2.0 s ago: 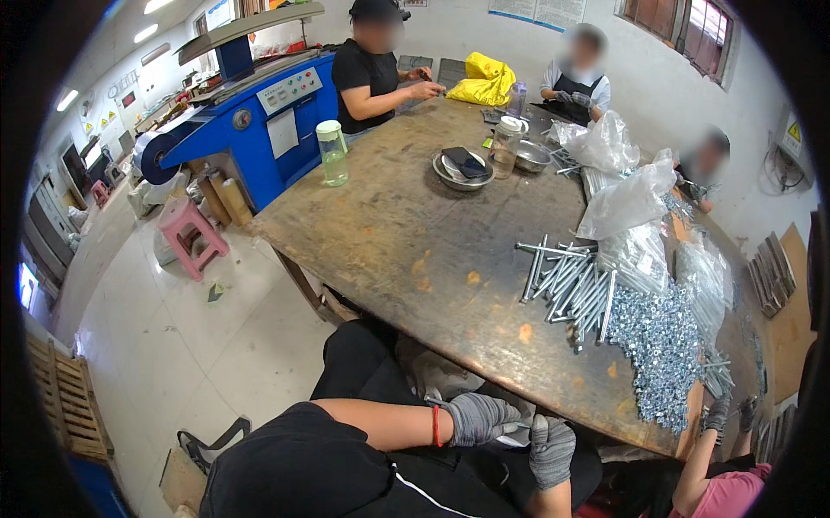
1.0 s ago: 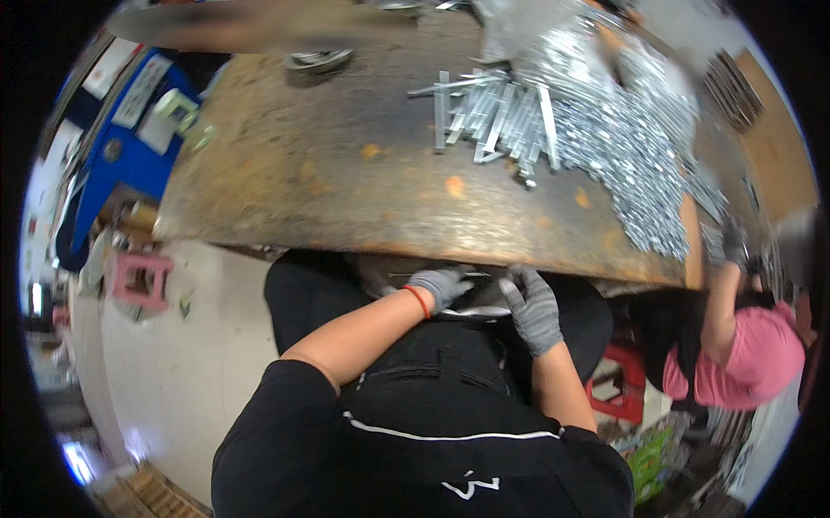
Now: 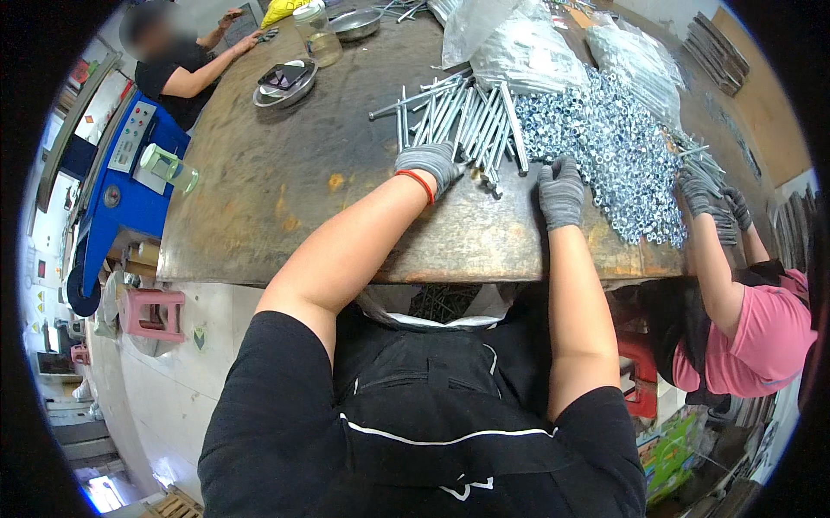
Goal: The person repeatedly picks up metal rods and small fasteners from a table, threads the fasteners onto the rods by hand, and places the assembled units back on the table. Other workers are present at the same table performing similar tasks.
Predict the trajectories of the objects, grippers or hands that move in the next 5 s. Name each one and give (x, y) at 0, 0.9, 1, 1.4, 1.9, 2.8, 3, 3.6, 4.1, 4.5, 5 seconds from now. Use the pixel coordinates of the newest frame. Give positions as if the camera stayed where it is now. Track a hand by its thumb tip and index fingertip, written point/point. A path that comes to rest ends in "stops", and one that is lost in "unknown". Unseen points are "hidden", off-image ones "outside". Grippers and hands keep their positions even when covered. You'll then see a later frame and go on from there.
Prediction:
long silver bolt: hidden (438, 177) (444, 176) (447, 300) (458, 309) hidden hidden hidden hidden hidden hidden
small silver nut: hidden hidden (560, 205) (474, 287) (483, 301) hidden hidden hidden hidden hidden hidden
left hand: (465, 156)/(457, 109) (431, 185)/(425, 178) (428, 188)/(428, 185) (442, 310)/(449, 312) (451, 321)/(452, 319) (467, 318)/(464, 297) (459, 310)/(467, 297) (321, 110)/(295, 104) (310, 128)/(307, 127) (267, 203)/(263, 196) (297, 297)/(297, 294)
right hand: (542, 167)/(553, 167) (548, 184)/(559, 175) (546, 201)/(559, 188) (471, 295)/(471, 283) (479, 290)/(477, 294) (490, 299)/(495, 287) (532, 282)/(534, 280) (560, 254)/(564, 255) (563, 253)/(567, 253) (567, 238)/(575, 238) (576, 233)/(589, 233)

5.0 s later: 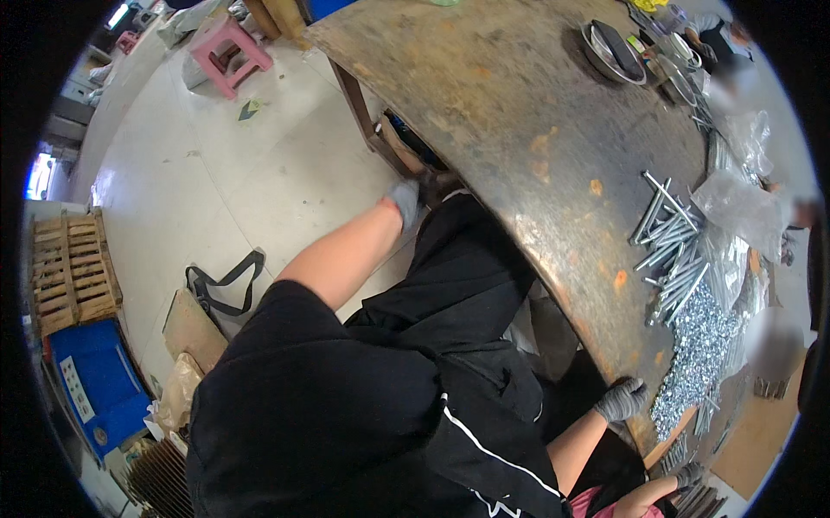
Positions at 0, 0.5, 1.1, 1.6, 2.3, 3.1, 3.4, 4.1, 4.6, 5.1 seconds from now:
long silver bolt: (652, 260) (652, 260) (639, 255) (620, 251) (571, 378) (618, 325) (591, 388) (556, 341) hidden hidden
small silver nut: hidden hidden hidden hidden (587, 385) (619, 305) (584, 373) (560, 377) hidden hidden
left hand: (421, 192)/(421, 187) (457, 242)/(449, 241) (624, 260)/(615, 249) (604, 247)/(596, 233) (567, 377)/(561, 372) (604, 321)/(595, 331) (574, 377)/(570, 376) (556, 379)/(560, 370) (529, 328)/(529, 322) (637, 310)/(631, 295)
right hand: (640, 378)/(641, 382) (634, 361)/(640, 359) (666, 328)/(666, 331) (664, 353)/(666, 354) (579, 390)/(588, 380) (585, 441)/(596, 392) (572, 388)/(586, 374) (568, 371)/(555, 375) (605, 383)/(603, 380) (666, 339)/(678, 345)

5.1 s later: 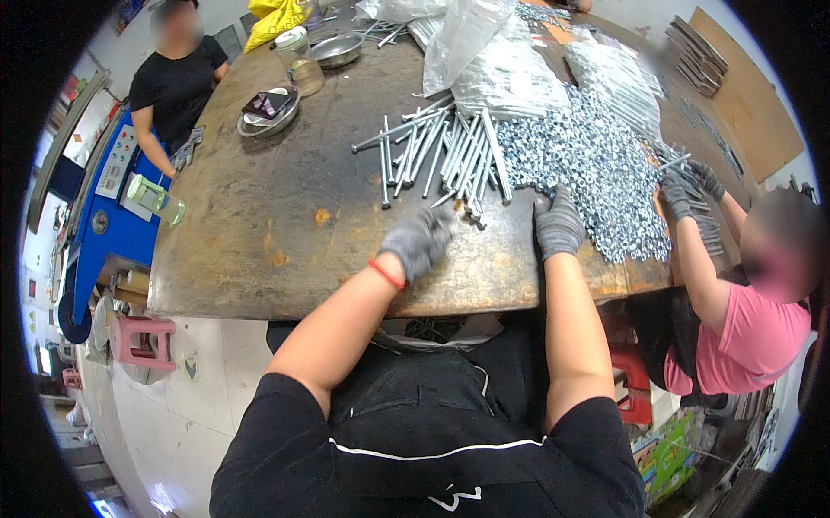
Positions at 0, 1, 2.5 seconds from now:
long silver bolt: hidden (290, 256) (446, 346)
left hand: (461, 234)/(454, 226) (299, 246)/(298, 247) (449, 357)/(449, 346)
right hand: (543, 203)/(565, 190) (554, 208)/(559, 202) (459, 344)/(467, 340)

